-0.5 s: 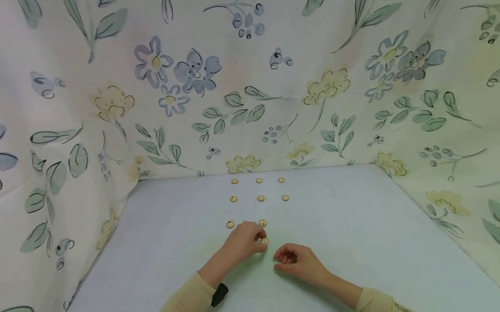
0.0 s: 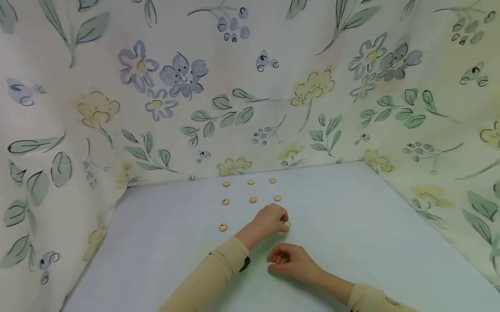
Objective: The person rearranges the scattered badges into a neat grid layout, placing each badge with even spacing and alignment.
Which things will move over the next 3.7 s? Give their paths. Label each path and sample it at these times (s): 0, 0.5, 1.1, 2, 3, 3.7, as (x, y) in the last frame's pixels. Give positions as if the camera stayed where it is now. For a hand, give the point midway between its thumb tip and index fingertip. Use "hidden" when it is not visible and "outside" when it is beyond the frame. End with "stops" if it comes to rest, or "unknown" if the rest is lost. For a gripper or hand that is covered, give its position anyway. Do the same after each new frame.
left hand: (285, 227) (284, 228) (245, 211) (234, 214) (233, 211) (232, 220)
right hand: (270, 265) (269, 265) (281, 227) unknown

